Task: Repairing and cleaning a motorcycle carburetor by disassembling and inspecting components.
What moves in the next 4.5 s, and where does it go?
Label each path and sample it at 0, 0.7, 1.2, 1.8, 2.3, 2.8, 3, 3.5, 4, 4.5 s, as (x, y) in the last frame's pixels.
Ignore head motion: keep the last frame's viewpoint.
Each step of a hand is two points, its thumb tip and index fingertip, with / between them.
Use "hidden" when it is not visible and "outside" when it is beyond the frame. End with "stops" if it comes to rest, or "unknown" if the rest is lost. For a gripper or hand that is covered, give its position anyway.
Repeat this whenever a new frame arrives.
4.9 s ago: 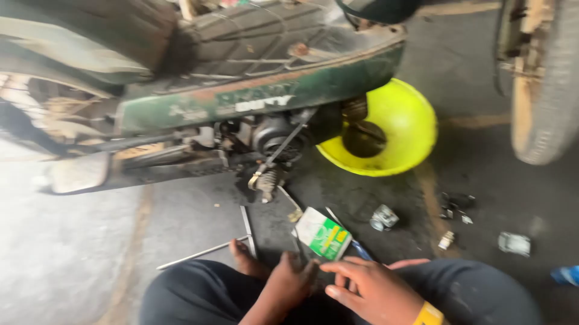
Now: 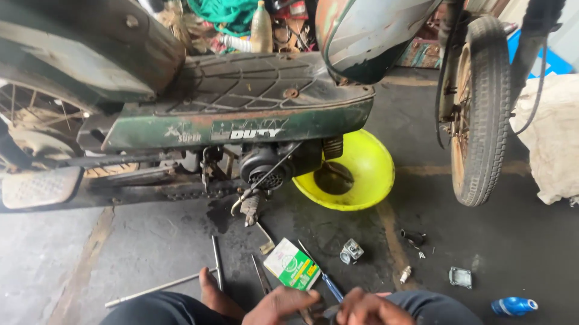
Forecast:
black carburetor float: hidden (309, 296) (308, 291) (311, 291) (309, 290) (312, 294) (312, 294) (309, 292) (304, 288) (285, 269)
left hand: (300, 324)/(300, 313) (308, 312)/(325, 285) (301, 294)/(319, 279) (305, 289)/(326, 290) (297, 284)/(327, 283) (315, 299)/(328, 294) (314, 300)/(323, 295) (297, 282)/(316, 302) (292, 272)/(305, 305) (279, 274)/(300, 267)
right hand: outside (332, 292)/(332, 287) (321, 289)/(322, 290) (320, 285)/(323, 286) (320, 283)/(326, 284) (321, 289)/(319, 282) (320, 288)/(319, 283) (321, 286)/(318, 286) (312, 292)/(312, 282) (330, 247)/(330, 245)

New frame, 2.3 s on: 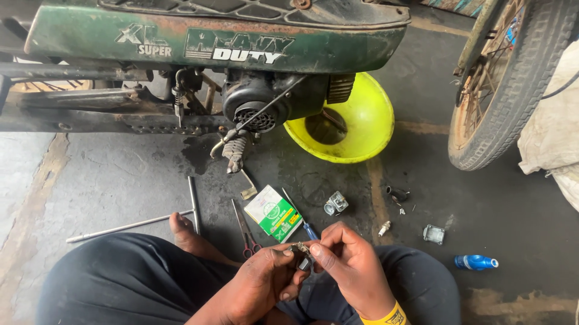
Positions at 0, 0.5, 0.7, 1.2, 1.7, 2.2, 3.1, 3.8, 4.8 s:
black carburetor float: (302, 257) (304, 261) (303, 261) (300, 260) (296, 255) (275, 232) (223, 226) (233, 234) (238, 234)
blue-handled screwdriver: (303, 221) (303, 221) (303, 221) (303, 221) (303, 221) (303, 221) (310, 180) (295, 230) (306, 229)
left hand: (288, 251)/(323, 251) (308, 269)/(321, 262) (307, 269)/(316, 261) (288, 247)/(309, 271) (283, 237)/(295, 273) (268, 238)/(292, 231) (213, 210)/(232, 218) (231, 210)/(252, 222) (237, 210)/(258, 220)
right hand: (315, 251)/(322, 252) (313, 256)/(312, 248) (314, 255)/(313, 250) (316, 254)/(312, 253) (305, 260)/(304, 248) (322, 206)/(322, 203) (312, 195)/(306, 189) (331, 255)/(292, 223) (337, 249)/(304, 221)

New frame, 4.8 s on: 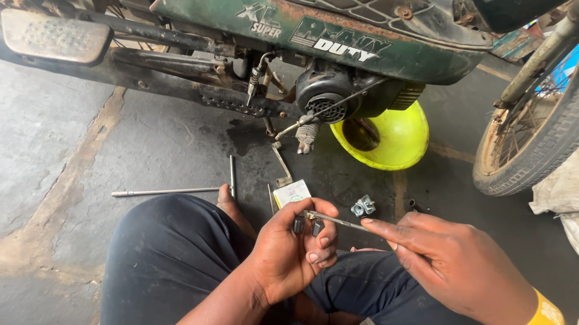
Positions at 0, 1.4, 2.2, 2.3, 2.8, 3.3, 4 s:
black carburetor float: (308, 223) (308, 223) (288, 209) (274, 201) (262, 204) (243, 214) (265, 224)
blue-handled screwdriver: (365, 229) (364, 225) (378, 193) (395, 185) (325, 201) (312, 231) (312, 231)
left hand: (307, 201)/(330, 213) (308, 201)/(329, 215) (290, 191)/(309, 199) (273, 181)/(291, 193) (245, 181)/(274, 200) (227, 190)/(253, 206) (242, 203)/(251, 202)
right hand: (400, 252)/(370, 221) (402, 250)/(370, 217) (405, 211)/(388, 189) (397, 194)/(390, 179) (338, 226)/(325, 204) (470, 221)/(468, 218) (414, 225)/(418, 224)

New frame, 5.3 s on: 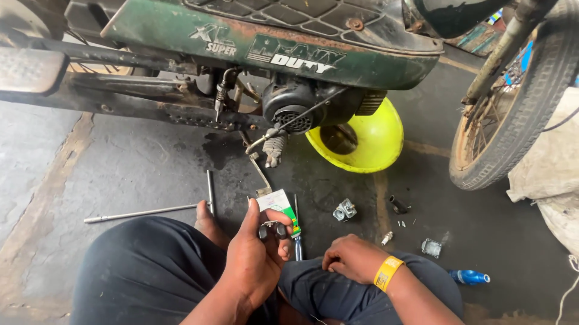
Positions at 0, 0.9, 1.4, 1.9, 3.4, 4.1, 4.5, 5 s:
black carburetor float: (272, 230) (278, 235) (278, 236) (281, 237) (298, 245) (304, 249) (307, 246) (306, 251)
left hand: (250, 202)/(284, 222) (257, 208)/(291, 229) (258, 209)/(290, 229) (254, 212)/(293, 227) (282, 219)/(310, 237) (289, 219)/(319, 238) (293, 222)/(323, 236) (284, 217)/(315, 230)
right hand: (333, 269)/(328, 268) (339, 266)/(332, 262) (359, 263)/(342, 260) (327, 252)/(321, 247) (308, 245)/(310, 237) (311, 249)/(313, 238) (314, 251)/(314, 241) (325, 261)/(332, 223)

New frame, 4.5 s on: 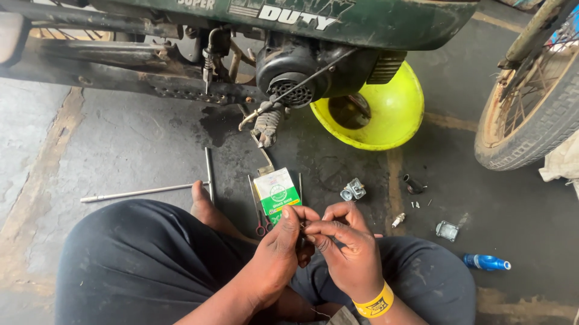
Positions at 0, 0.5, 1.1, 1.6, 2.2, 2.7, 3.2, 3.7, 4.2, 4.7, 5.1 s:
black carburetor float: (303, 233) (301, 238) (298, 236) (301, 237) (304, 240) (304, 236) (303, 235) (308, 241) (309, 243) (308, 242) (302, 240)
left hand: (287, 207)/(321, 223) (276, 203)/(312, 216) (275, 205)/(305, 213) (278, 208)/(306, 213) (282, 208)/(307, 217) (278, 206)/(307, 216) (282, 202)/(310, 215) (291, 207)/(313, 221) (294, 209)/(317, 223) (286, 204)/(315, 220) (273, 197)/(316, 212)
right hand: (310, 238)/(310, 228) (320, 251)/(329, 209) (318, 242)/(313, 229) (320, 239)/(307, 229) (322, 236)/(309, 231) (344, 233)/(329, 235) (445, 243)/(402, 276) (442, 247)/(394, 279) (441, 250)/(395, 278) (437, 238)/(399, 267) (325, 268)/(308, 222)

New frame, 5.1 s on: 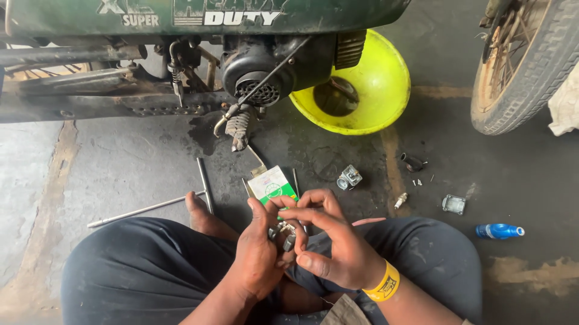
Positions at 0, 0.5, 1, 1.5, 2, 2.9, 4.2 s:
black carburetor float: (283, 236) (284, 237) (432, 165) (438, 110) (402, 111) (272, 220) (230, 215)
silver carburetor body: (348, 177) (348, 177) (348, 177) (348, 175) (347, 173) (277, 219) (197, 228)
left hand: (248, 198)/(295, 206) (249, 198)/(295, 185) (338, 279)/(320, 280) (337, 170)/(322, 142) (358, 182)/(341, 167) (280, 256)/(272, 195) (155, 279)/(183, 191)
right hand: (301, 260)/(284, 217) (290, 257)/(275, 226) (432, 184)/(422, 155) (435, 118)/(436, 101) (398, 121)/(398, 104) (280, 275)/(256, 178) (247, 254)/(223, 165)

